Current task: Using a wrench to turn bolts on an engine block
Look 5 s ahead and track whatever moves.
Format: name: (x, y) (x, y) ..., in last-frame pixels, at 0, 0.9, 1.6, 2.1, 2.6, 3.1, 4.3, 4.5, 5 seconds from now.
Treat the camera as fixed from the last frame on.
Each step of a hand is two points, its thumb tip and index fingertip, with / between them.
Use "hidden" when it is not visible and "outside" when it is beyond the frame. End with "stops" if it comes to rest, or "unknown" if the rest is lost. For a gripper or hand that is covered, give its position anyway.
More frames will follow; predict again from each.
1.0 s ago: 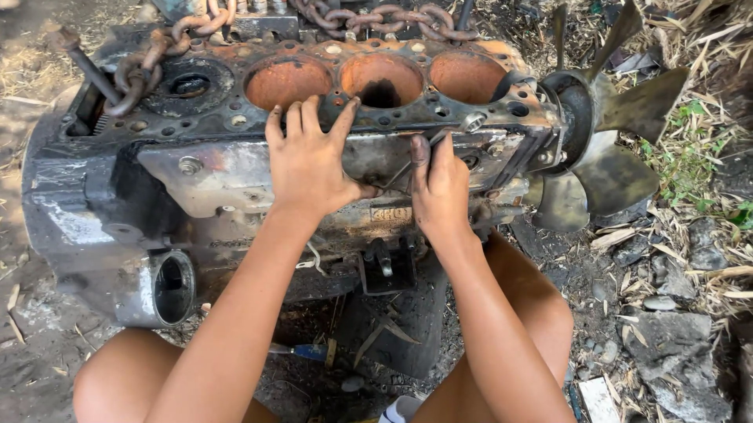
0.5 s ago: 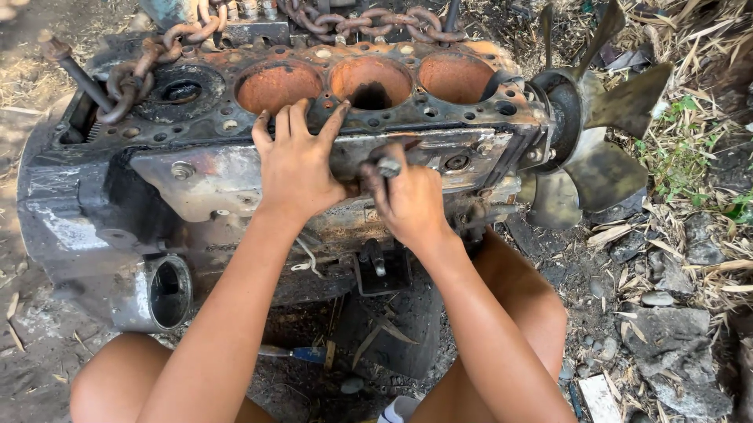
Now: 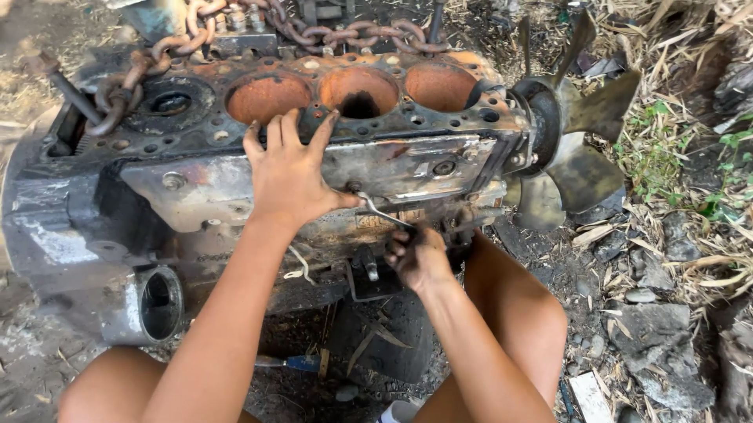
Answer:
metal offset ring wrench: (398, 222) (356, 174) (406, 161) (380, 150) (390, 224) (399, 221) (402, 221) (425, 197) (382, 157)
left hand: (353, 204)/(333, 115) (337, 178)/(336, 118) (350, 201)/(333, 120) (350, 198)/(336, 122) (356, 197)/(336, 117) (358, 203)/(337, 115) (356, 209)/(339, 116) (354, 208)/(338, 117) (335, 196)/(332, 115)
right hand: (420, 216)/(411, 224) (352, 169)/(365, 163) (402, 155)/(399, 167) (372, 153)/(377, 160) (401, 224)/(397, 229) (417, 218)/(404, 217) (414, 216)/(402, 216) (435, 182)/(422, 187) (367, 165)/(374, 163)

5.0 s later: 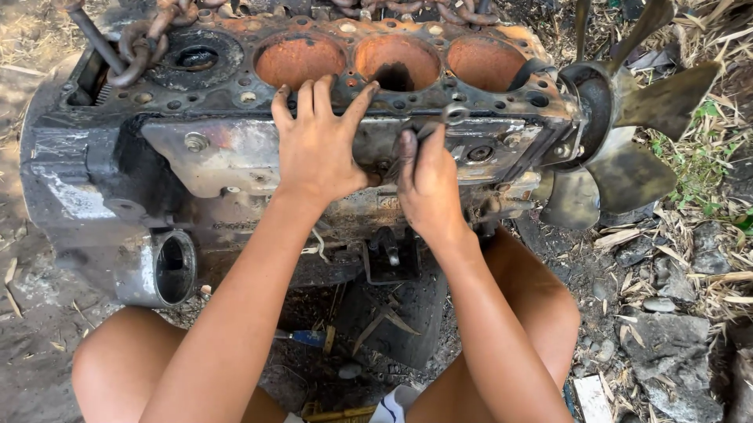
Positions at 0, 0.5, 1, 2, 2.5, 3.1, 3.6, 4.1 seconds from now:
metal offset ring wrench: (421, 133) (405, 200) (456, 171) (416, 206) (430, 158) (443, 155) (415, 210) (454, 167)
left hand: (362, 171)/(368, 83) (381, 175)/(370, 82) (381, 178)/(373, 81) (387, 181)/(374, 79) (371, 177)/(372, 82) (379, 174)/(371, 85) (390, 184)/(370, 82) (379, 178)/(368, 86)
right hand: (404, 139)/(410, 139) (420, 198)/(415, 197) (466, 163)/(452, 164) (437, 205)/(421, 206) (432, 147)/(431, 146) (458, 145)/(442, 145) (432, 206)/(417, 204) (465, 158)/(449, 164)

